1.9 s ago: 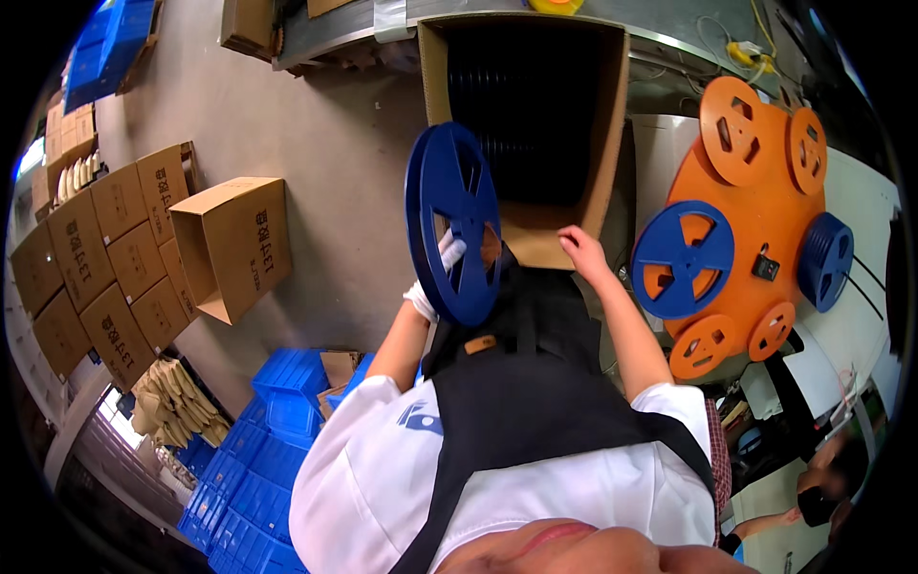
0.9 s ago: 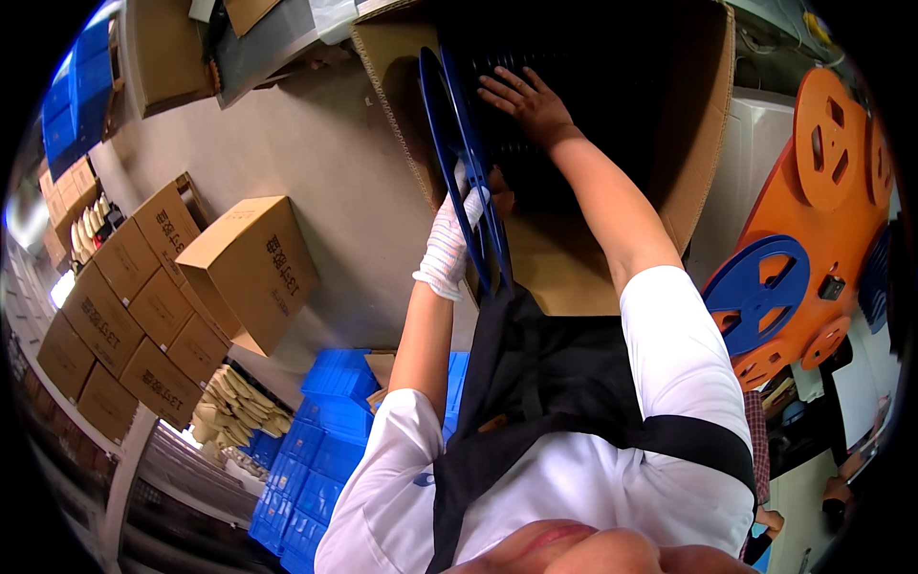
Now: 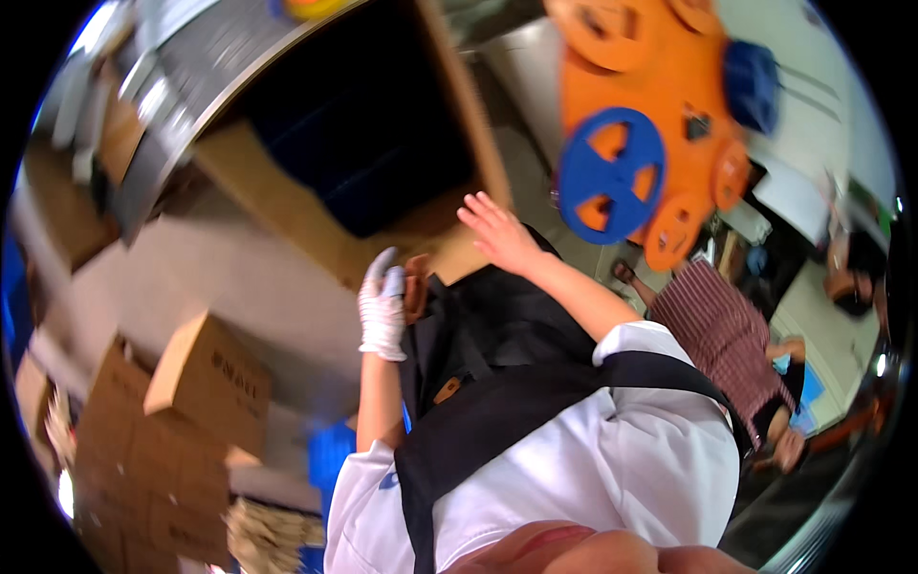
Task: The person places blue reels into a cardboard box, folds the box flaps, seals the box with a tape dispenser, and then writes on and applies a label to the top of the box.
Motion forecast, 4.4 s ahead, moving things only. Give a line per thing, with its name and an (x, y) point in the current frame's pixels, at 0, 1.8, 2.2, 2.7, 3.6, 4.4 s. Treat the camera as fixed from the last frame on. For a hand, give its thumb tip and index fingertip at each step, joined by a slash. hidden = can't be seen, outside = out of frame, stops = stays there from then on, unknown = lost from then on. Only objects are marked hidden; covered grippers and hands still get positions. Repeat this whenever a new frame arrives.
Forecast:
stack of blue reels: (752, 88) (756, 94) (753, 102) (677, 184) (627, 208) (639, 204)
large open cardboard box: (359, 143) (359, 143) (359, 143) (359, 143) (359, 143) (380, 168)
left hand: (396, 270)/(393, 253) (549, 226)/(548, 243) (536, 228)/(532, 243) (533, 218)/(530, 218) (400, 309)/(393, 298) (354, 253)/(342, 259)
right hand: (479, 246)/(463, 212) (713, 122)/(715, 116) (704, 129)/(712, 126) (610, 251)/(623, 244) (583, 286)/(599, 252) (495, 178)/(511, 161)

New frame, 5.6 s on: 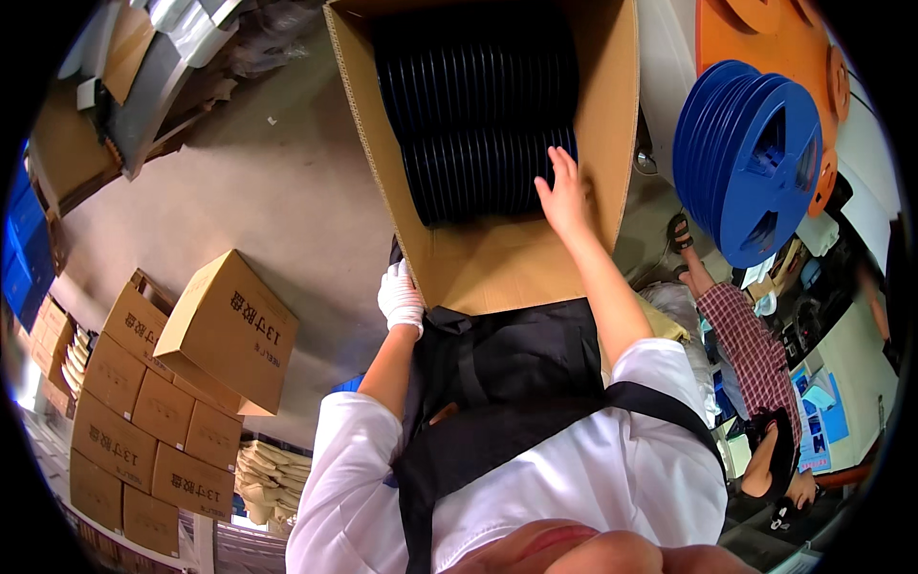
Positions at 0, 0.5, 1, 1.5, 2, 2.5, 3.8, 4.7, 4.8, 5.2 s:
right hand: (535, 183)/(546, 151) (561, 136)/(561, 109) (556, 99)/(553, 86) (542, 94)/(540, 87) (528, 95)/(525, 88) (510, 97)/(510, 91) (469, 101)/(459, 98) (434, 105)/(433, 97) (432, 103)/(429, 95) (417, 106)/(412, 97)

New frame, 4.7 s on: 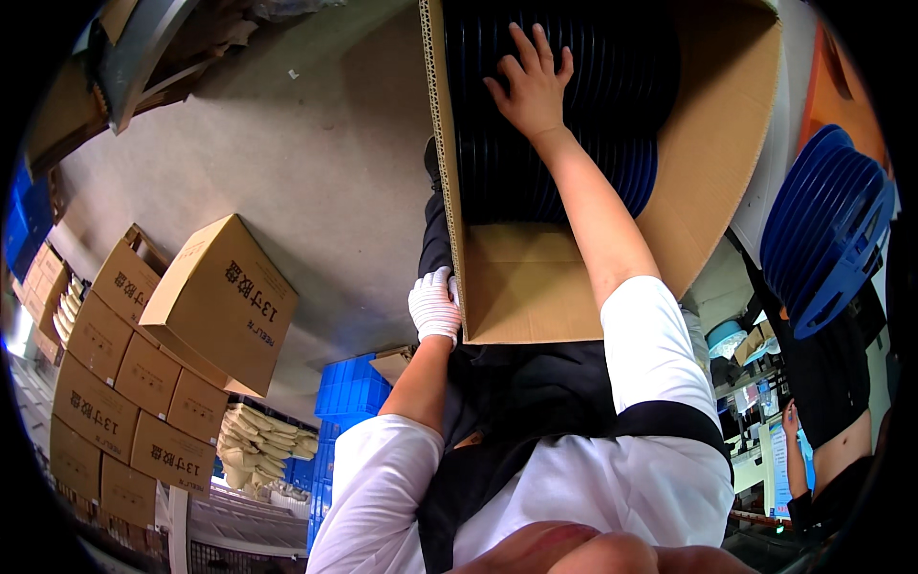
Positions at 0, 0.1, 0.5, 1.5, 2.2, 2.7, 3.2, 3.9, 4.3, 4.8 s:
large open cardboard box: (577, 158) (577, 158) (577, 158) (577, 158) (577, 158) (551, 118) (539, 115) (566, 122) (561, 126) (573, 135)
left hand: (451, 280)/(446, 273) (451, 281)/(447, 272) (451, 280)/(445, 271) (421, 228)/(438, 123) (417, 119)/(393, 40) (384, 39)/(424, 11) (418, 60)/(417, 42) (384, 68)/(401, 31) (408, 58)/(429, 18) outside
right hand: (499, 80)/(500, 70) (496, 77)/(495, 67) (478, 76)/(475, 65) (581, 247)/(613, 223) (546, 319)/(582, 315) (538, 170)/(552, 200) (523, 231)/(533, 220) (552, 256)/(582, 234) (569, 216)/(596, 184) (613, 188)/(614, 169)

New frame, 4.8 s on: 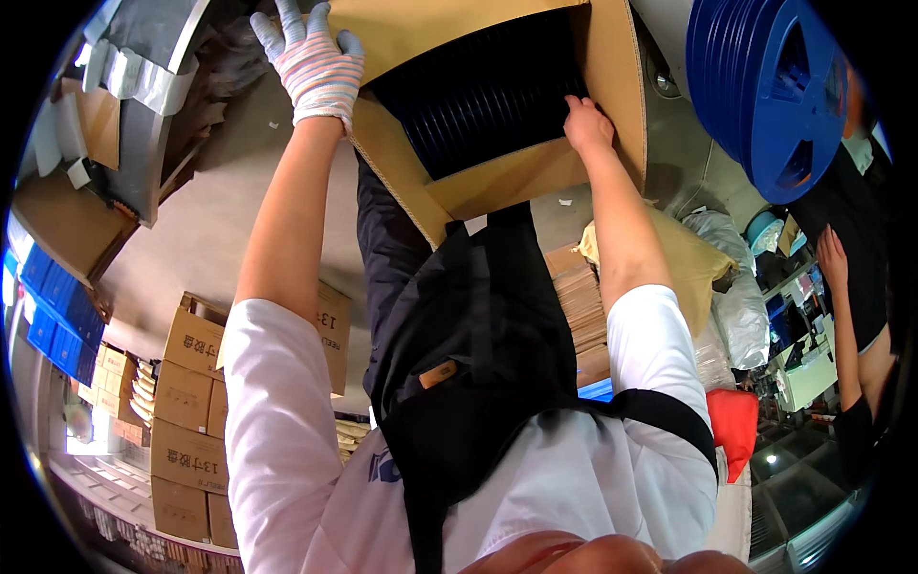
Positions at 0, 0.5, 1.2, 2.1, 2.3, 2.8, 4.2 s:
large open cardboard box: (480, 100) (481, 89) (476, 84) (475, 81) (478, 83) (471, 84) (465, 78)
left hand: (336, 41)/(322, 7) (346, 43)/(332, 14) (347, 47)/(335, 16) (350, 44)/(339, 18) (353, 42)/(342, 17) (354, 39)/(343, 17) (360, 40)/(355, 18)
right hand: (573, 118)/(570, 100) (564, 103)/(561, 92) (544, 100)/(530, 88) (520, 108)/(510, 97) (514, 109)/(504, 100) (499, 114)/(496, 104) (470, 137)/(468, 123)

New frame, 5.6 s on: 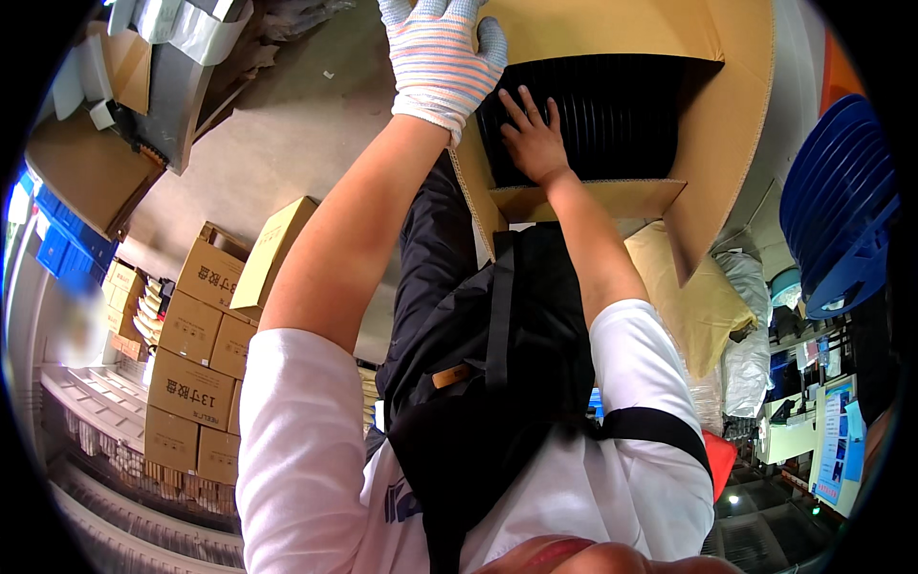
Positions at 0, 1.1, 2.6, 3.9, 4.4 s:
large open cardboard box: (591, 121) (592, 125) (577, 136) stops
left hand: (481, 25)/outside (481, 29)/(486, 4) (440, 11)/outside (446, 16)/outside (451, 12)/outside
right hand: (511, 143)/(508, 134) (503, 170)/(507, 165) (614, 164)/(628, 150) (637, 147)/(633, 133) (624, 137)/(620, 129)

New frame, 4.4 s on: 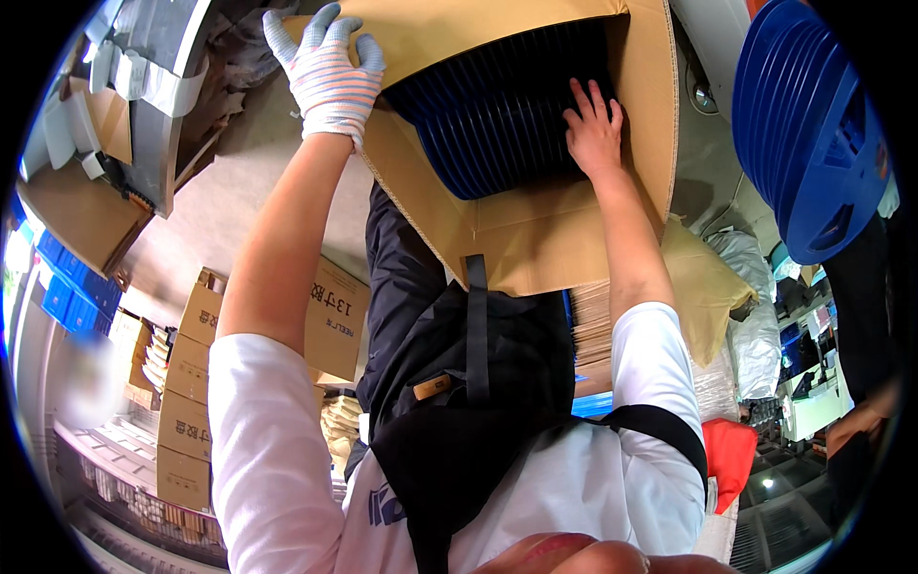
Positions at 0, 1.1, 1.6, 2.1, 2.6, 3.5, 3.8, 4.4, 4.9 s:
large open cardboard box: (509, 129) (505, 127) (508, 128) (513, 130) (513, 129) (516, 130) (523, 129) (538, 129) (524, 116)
left hand: (363, 37)/(360, 25) (359, 46)/(355, 26) (363, 44)/(361, 25) (370, 44)/(367, 23) (373, 42)/(371, 22) (376, 41)/(377, 22) (380, 42)/(381, 23) (393, 39)/(391, 24) (367, 47)/(363, 34)
right hand: (575, 127)/(569, 119) (547, 131)/(536, 125) (531, 135)/(517, 127) (519, 141)/(509, 130) (501, 146)/(497, 134) (480, 149)/(469, 144) (467, 151)/(466, 142) (469, 181)/(459, 170) (575, 217)/(587, 227)

